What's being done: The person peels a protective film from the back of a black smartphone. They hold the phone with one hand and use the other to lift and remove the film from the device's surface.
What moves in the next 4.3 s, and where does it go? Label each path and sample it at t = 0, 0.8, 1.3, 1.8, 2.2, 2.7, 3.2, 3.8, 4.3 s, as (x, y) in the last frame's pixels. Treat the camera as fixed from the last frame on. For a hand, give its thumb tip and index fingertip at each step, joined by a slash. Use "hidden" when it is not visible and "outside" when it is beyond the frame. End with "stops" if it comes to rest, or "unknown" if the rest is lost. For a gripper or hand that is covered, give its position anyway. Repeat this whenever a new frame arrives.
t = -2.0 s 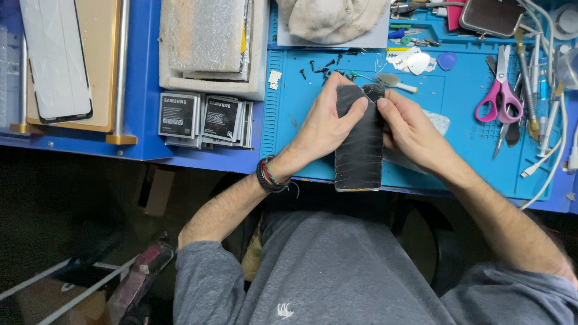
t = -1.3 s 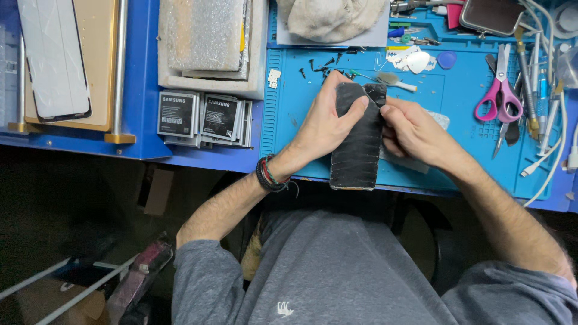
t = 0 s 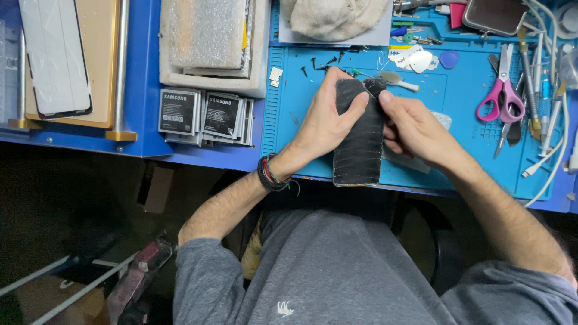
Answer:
right hand: (382, 99)/(385, 131) (383, 107)/(373, 125) (380, 100)/(375, 123) (401, 88)/(384, 107) (379, 105)/(390, 118) (383, 113)/(395, 113) (389, 114)/(399, 117) (442, 84)/(431, 84) (457, 92)/(440, 78)

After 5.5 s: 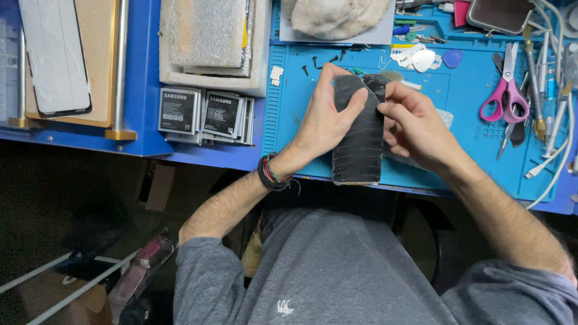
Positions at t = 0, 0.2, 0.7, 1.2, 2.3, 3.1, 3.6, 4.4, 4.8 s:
right hand: (379, 102)/(380, 105) (384, 90)/(379, 106) (377, 107)/(375, 105) (377, 102)/(380, 108) (381, 103)/(379, 101) (386, 109)/(392, 108) (391, 113)/(392, 115) (391, 113)/(392, 114) (403, 113)/(397, 116)

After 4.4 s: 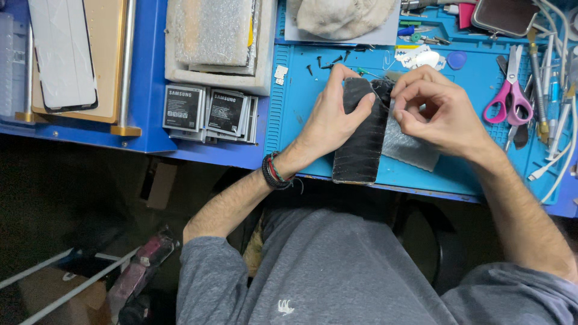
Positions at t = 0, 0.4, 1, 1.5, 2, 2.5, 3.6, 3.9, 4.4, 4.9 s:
right hand: (395, 113)/(396, 114) (407, 113)/(401, 116) (400, 106)/(400, 114) (385, 124)/(398, 94) (385, 110)/(385, 99) (393, 110)/(389, 107) (382, 112)/(396, 114) (387, 111)/(397, 111) (393, 115)/(400, 106) (397, 109)/(397, 101)

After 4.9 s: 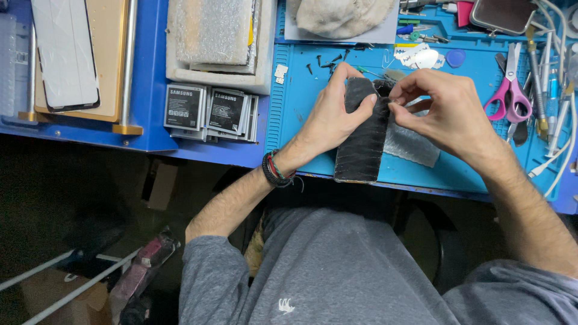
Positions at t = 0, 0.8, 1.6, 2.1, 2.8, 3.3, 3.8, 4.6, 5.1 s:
right hand: (396, 107)/(397, 99) (395, 108)/(394, 104) (391, 110)/(399, 106) (391, 104)/(396, 100) (391, 98)/(398, 97) (392, 98)/(392, 99) (391, 103)/(400, 88) (393, 100)/(397, 97) (407, 85)/(411, 81)

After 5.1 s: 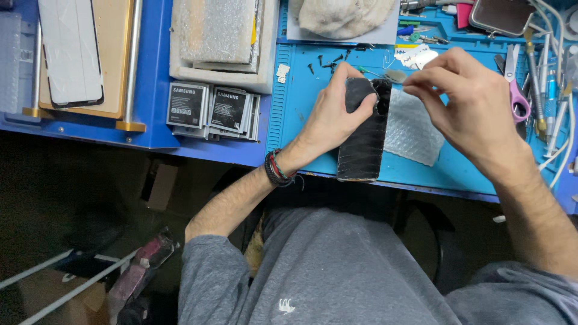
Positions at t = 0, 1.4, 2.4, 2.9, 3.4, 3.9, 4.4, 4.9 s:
black smartphone with cracked film: (363, 130) (361, 126) (362, 125) (364, 125) (365, 126) (368, 127) (388, 116) (371, 122)
left hand: (374, 97)/(360, 85) (370, 89)/(357, 81) (371, 89)/(359, 81) (372, 88)/(361, 81) (368, 91)/(368, 78) (375, 91)/(361, 55) (341, 74)/(341, 47) (404, 83)/(393, 71)
right hand: (407, 84)/(412, 81) (437, 85)/(429, 77) (432, 79)/(448, 78) (472, 99)/(446, 95) (386, 94)/(388, 84) (390, 94)/(395, 87) (417, 81)/(422, 74) (400, 92)/(396, 84)

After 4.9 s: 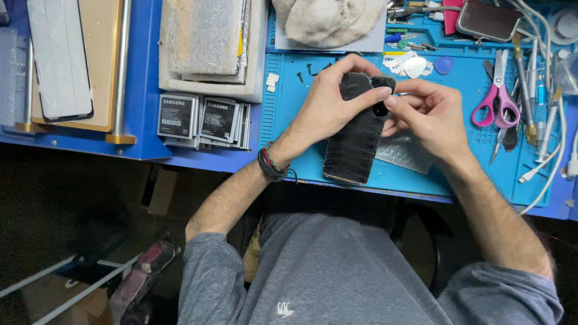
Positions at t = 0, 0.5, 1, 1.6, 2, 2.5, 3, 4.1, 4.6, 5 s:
left hand: (388, 91)/(378, 79) (361, 93)/(385, 79) (369, 100)/(375, 72) (365, 101)/(381, 79) (373, 105)/(374, 77) (375, 104)/(375, 74) (374, 101)/(375, 79) (372, 98)/(373, 76) (375, 99)/(367, 73) (361, 95)/(361, 71)
right hand: (386, 100)/(383, 91) (388, 100)/(386, 90) (386, 104)/(383, 97) (385, 106)/(382, 97) stops

